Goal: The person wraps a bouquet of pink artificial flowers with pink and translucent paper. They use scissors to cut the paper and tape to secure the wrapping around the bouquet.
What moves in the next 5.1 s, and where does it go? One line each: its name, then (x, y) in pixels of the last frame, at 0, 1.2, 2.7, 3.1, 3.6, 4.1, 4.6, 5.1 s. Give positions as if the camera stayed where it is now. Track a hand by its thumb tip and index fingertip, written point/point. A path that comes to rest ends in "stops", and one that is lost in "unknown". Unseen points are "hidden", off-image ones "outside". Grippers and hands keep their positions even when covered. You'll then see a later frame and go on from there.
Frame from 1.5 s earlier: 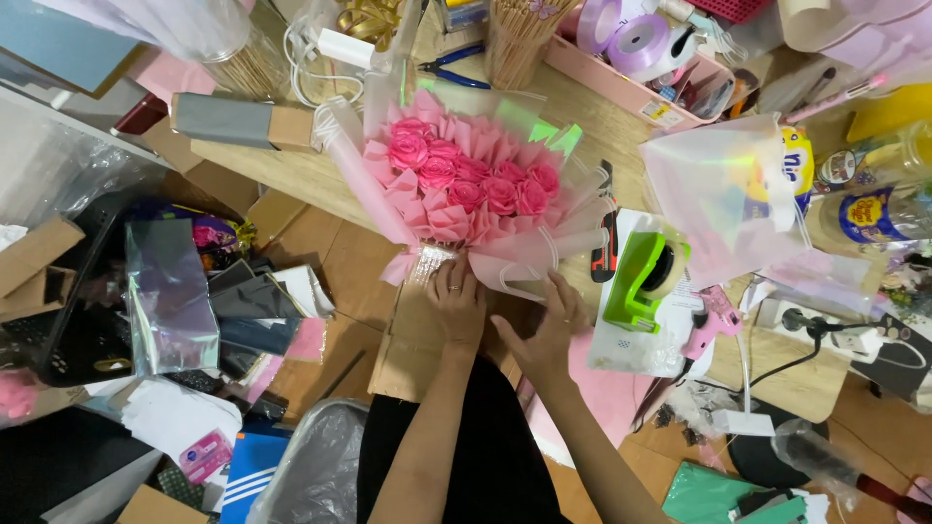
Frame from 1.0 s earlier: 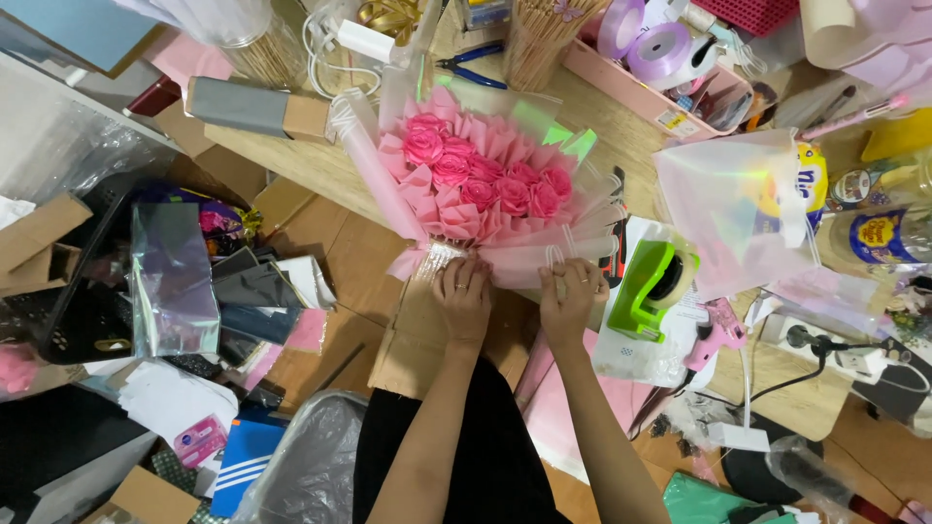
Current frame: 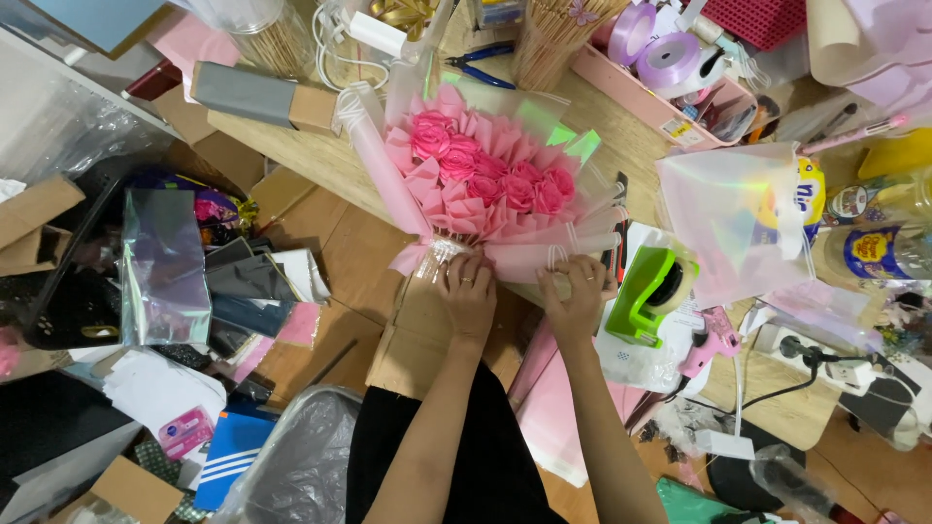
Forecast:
right hand: (539, 270)/(552, 273) (505, 301)/(519, 285) (531, 281)/(551, 268) (554, 236)/(556, 247) (581, 227)/(575, 242) (604, 248)/(600, 244) (678, 305)/(686, 296) (657, 308)/(659, 299)

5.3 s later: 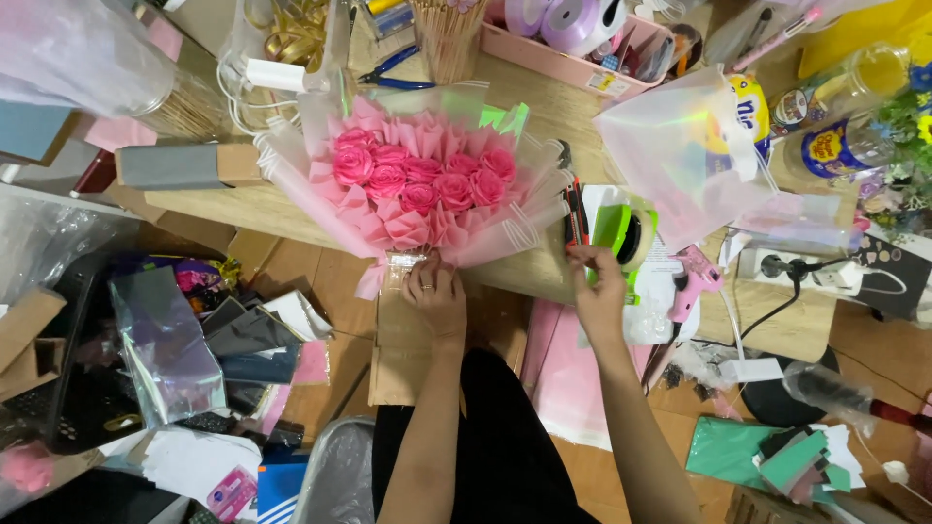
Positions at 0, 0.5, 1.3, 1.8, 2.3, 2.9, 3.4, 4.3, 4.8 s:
folded translucent pink wrapping sheet: (498, 237) (494, 239) (482, 244) (516, 285) (547, 304) (566, 314) (566, 305) (559, 322) (540, 339)
left hand: (450, 268)/(450, 272) (451, 266)/(449, 274) (462, 287)/(452, 294) (502, 345)/(471, 312) (511, 369)/(509, 362) (519, 384)/(511, 385) (519, 376)/(515, 378) (494, 358)/(488, 363) (491, 395)/(491, 392)
right hand: (574, 261)/(569, 249) (497, 240)/(513, 232) (518, 285)/(548, 248) (496, 326)/(502, 300) (511, 362)/(522, 335) (527, 357)/(536, 331) (530, 363)/(539, 329) (543, 386)/(578, 341) (564, 358)/(565, 333)

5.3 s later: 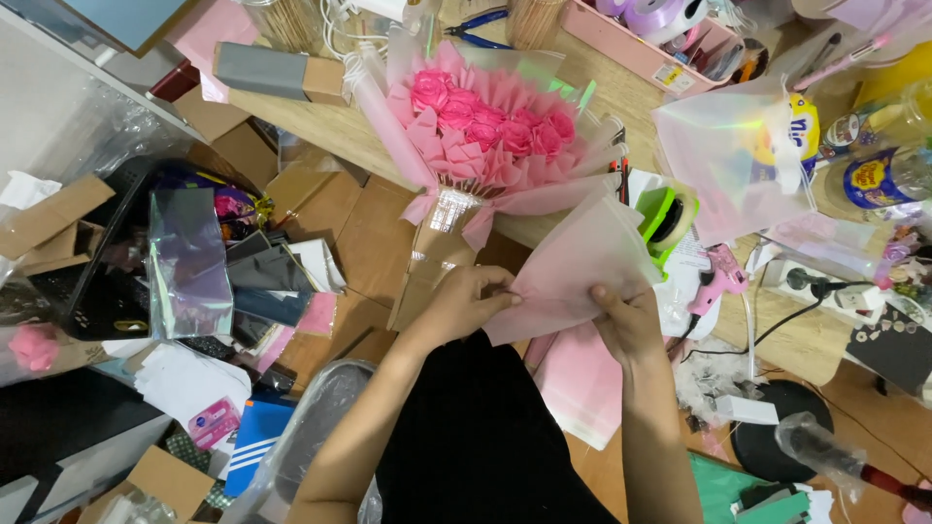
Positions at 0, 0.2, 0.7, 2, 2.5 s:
folded translucent pink wrapping sheet: (578, 265) (549, 257) (542, 193) stops
left hand: (516, 300)/(521, 292) (486, 281)/(491, 276) (487, 214)/(491, 210) (478, 205)/(478, 207) (482, 201)/(482, 211)
right hand: (595, 287)/(600, 258) (599, 282)/(602, 268) (502, 229)/(504, 225) (493, 219)/(499, 212) (490, 220)/(500, 210)

